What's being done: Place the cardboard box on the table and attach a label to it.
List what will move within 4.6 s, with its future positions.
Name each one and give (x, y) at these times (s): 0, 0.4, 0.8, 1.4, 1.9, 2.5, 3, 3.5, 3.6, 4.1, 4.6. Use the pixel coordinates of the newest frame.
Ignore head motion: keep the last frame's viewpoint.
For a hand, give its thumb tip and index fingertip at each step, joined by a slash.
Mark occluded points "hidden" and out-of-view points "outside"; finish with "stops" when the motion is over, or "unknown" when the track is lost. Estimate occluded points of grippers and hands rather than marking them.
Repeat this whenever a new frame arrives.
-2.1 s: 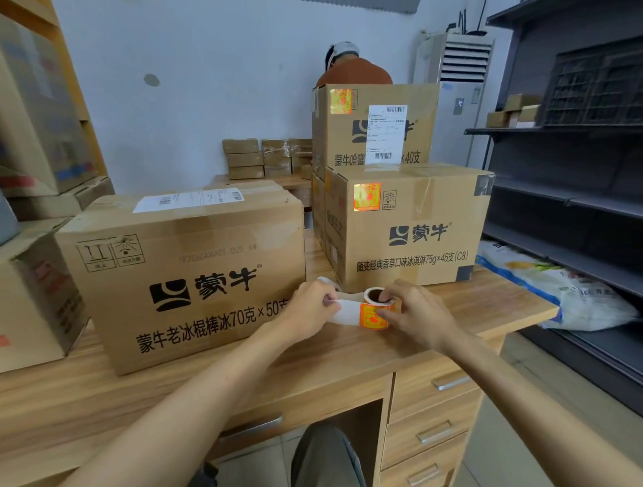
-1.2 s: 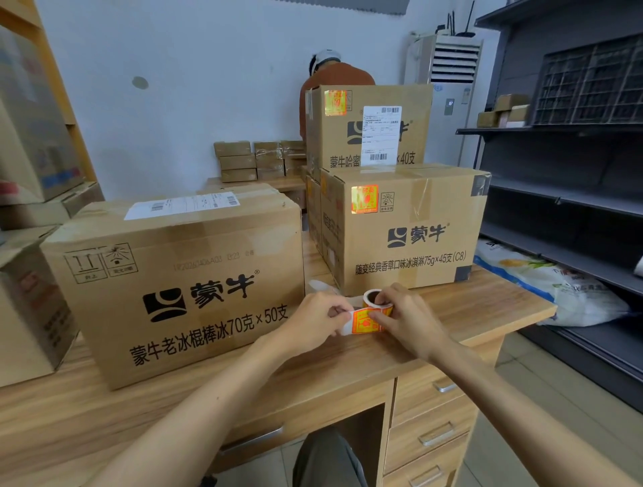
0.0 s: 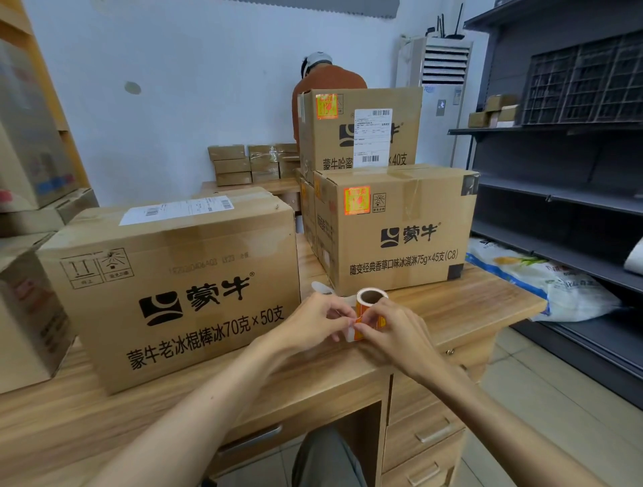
orange fragile sticker: (360, 327) (360, 327) (361, 326) (360, 321) (384, 329) (364, 292) (271, 276) (146, 299) (128, 300) (93, 282) (79, 276)
left hand: (351, 317)/(358, 325) (350, 317)/(360, 322) (354, 318)/(361, 322) (348, 311)/(353, 314) (342, 306)/(347, 309) (355, 286)/(352, 296) (265, 277)/(263, 289) (127, 298)/(128, 308) (109, 299)/(111, 310) (72, 279)/(78, 288) (64, 271)/(60, 282)
right hand: (352, 325)/(364, 327) (356, 319)/(364, 325) (358, 321)/(363, 327) (374, 329)/(374, 335) (401, 332)/(401, 339) (369, 308)/(379, 313) (279, 293)/(294, 298) (173, 291)/(178, 296) (154, 293)/(160, 300) (112, 277)/(120, 288) (97, 269)/(106, 278)

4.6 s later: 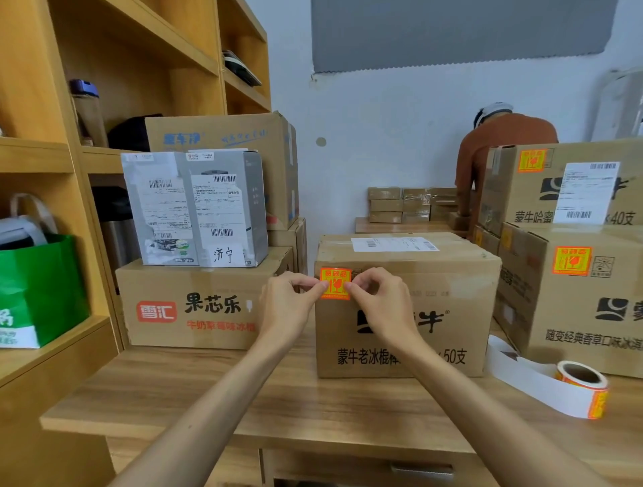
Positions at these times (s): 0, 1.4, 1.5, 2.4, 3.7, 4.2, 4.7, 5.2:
orange fragile sticker: (336, 283) (338, 278) (338, 278) (338, 281) (337, 280) (337, 280) (338, 280) (349, 286)
left hand: (328, 278)/(324, 285) (328, 273)/(318, 283) (327, 274)/(312, 275) (328, 271)/(324, 260) (328, 283)/(325, 261) (325, 271)/(322, 266) (323, 270)/(326, 260) (333, 279)/(336, 266)
right hand: (347, 281)/(352, 289) (350, 274)/(360, 285) (352, 272)/(368, 278) (348, 271)/(362, 263) (348, 287)/(365, 264) (354, 269)/(364, 265) (359, 276)/(366, 261) (421, 274)/(439, 262)

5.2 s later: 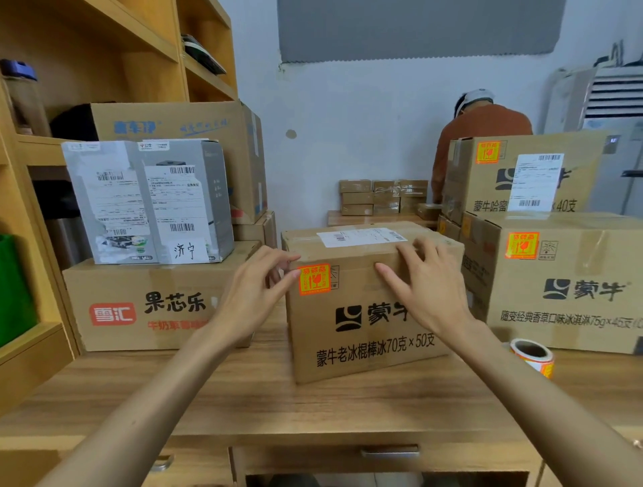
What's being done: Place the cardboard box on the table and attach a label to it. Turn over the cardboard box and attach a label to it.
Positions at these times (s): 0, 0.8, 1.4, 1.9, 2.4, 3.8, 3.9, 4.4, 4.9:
brown Mengniu 70g×50 cardboard box: (372, 301) (355, 297) (342, 303) (349, 287) (350, 284) (345, 281) stops
orange fragile sticker: (314, 278) (349, 279) hidden hidden hidden hidden hidden hidden hidden
left hand: (298, 272)/(301, 258) (277, 261)/(281, 235) (301, 277)/(293, 248) (311, 263)/(305, 239) (314, 258)/(310, 229) (488, 352)/(499, 350) (481, 351)/(500, 343) (503, 355)/(507, 361) (507, 356)/(518, 362)
right hand: (384, 263)/(402, 251) (331, 286)/(359, 248) (382, 286)/(396, 243) (391, 262)/(394, 235) (396, 266)/(400, 237) (521, 361)/(532, 353) (523, 363)/(533, 354) (526, 364)/(535, 353) (519, 366)/(531, 369)

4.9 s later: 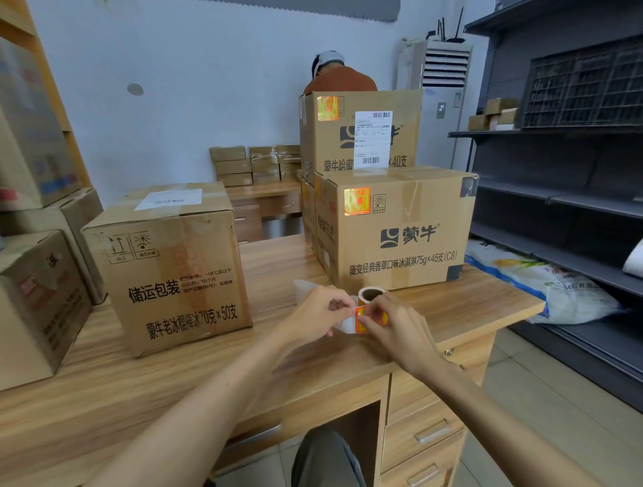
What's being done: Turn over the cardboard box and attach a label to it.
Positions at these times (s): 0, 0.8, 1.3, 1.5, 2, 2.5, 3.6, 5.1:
orange fragile sticker: (363, 320) (364, 322) (367, 323) (368, 321) (367, 316) (393, 323) (265, 264) (119, 247)
left hand: (351, 309)/(358, 313) (356, 309)/(365, 314) (361, 309)/(370, 312) (358, 307)/(366, 311) (348, 303)/(354, 304) (348, 301)/(355, 304) (248, 263)/(250, 271) (97, 238)/(99, 246)
right hand: (359, 317)/(369, 316) (361, 311)/(366, 315) (362, 311)/(365, 317) (366, 310)/(368, 316) (381, 319)/(381, 325) (407, 322)/(407, 327) (285, 261)/(296, 269) (134, 239)/(142, 249)

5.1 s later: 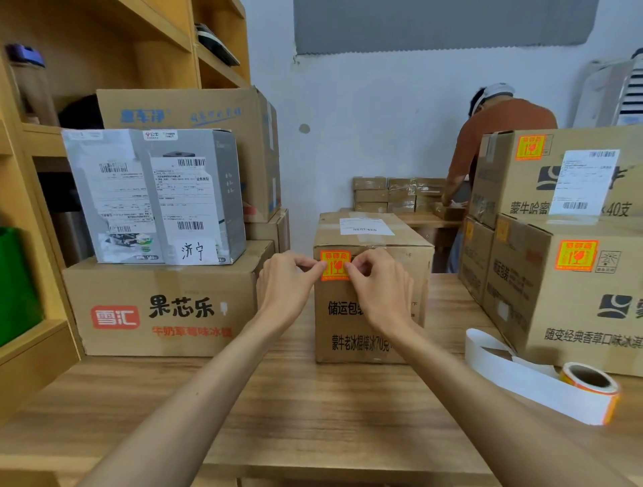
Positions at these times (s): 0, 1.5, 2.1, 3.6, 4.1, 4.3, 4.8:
brown Mengniu 70g×50 cardboard box: (371, 289) (371, 289) (371, 289) (371, 287) (364, 290) (384, 295) (386, 296)
orange fragile sticker: (336, 265) (335, 263) (334, 263) (335, 261) (315, 258) (311, 250) (308, 244)
left hand: (323, 255)/(319, 261) (326, 248)/(327, 240) (325, 265)/(326, 239) (328, 269)/(327, 242) (308, 262)/(307, 233) (312, 260)/(315, 234) (369, 288)/(341, 236)
right hand: (349, 261)/(352, 271) (347, 248)/(357, 245) (346, 267)/(359, 246) (348, 274)/(357, 244) (382, 272)/(388, 245) (365, 269)/(368, 249) (471, 243)/(493, 224)

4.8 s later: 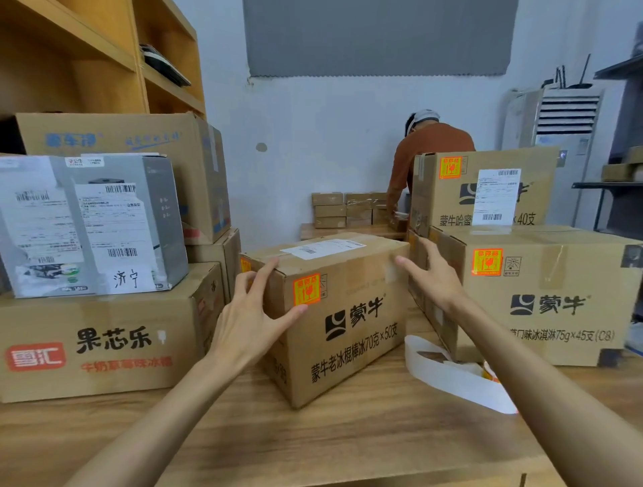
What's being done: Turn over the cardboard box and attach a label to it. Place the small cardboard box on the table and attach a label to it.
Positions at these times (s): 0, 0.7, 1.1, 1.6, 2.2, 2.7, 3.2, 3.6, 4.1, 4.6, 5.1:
brown Mengniu 70g×50 cardboard box: (327, 311) (346, 282) (362, 269) (366, 264) (375, 265) stops
orange fragile sticker: (307, 289) (300, 262) (321, 250) (325, 247) stops
small grey box with handwritten shipping label: (121, 223) (121, 223) (121, 223) (121, 223) (121, 223) (142, 229) (174, 225) (293, 239) (342, 318) (334, 323) (334, 323)
left hand: (304, 305)/(276, 256) (301, 267)/(297, 237) (322, 252)/(316, 229) (307, 247)/(300, 228) (132, 240)/(126, 228) (96, 243)/(83, 232) (135, 238)/(119, 234) (274, 260)/(260, 222) (326, 338)/(312, 296) (313, 348)/(294, 324) (432, 375)/(434, 361)
right hand: (399, 256)/(420, 238) (388, 262)/(393, 241) (400, 251)/(407, 236) (380, 247)/(386, 235) (199, 248)/(218, 241) (140, 250)/(175, 224) (176, 243)/(197, 221) (309, 264)/(313, 238) (358, 345)/(366, 313) (360, 355)/(371, 324) (475, 373)/(484, 371)

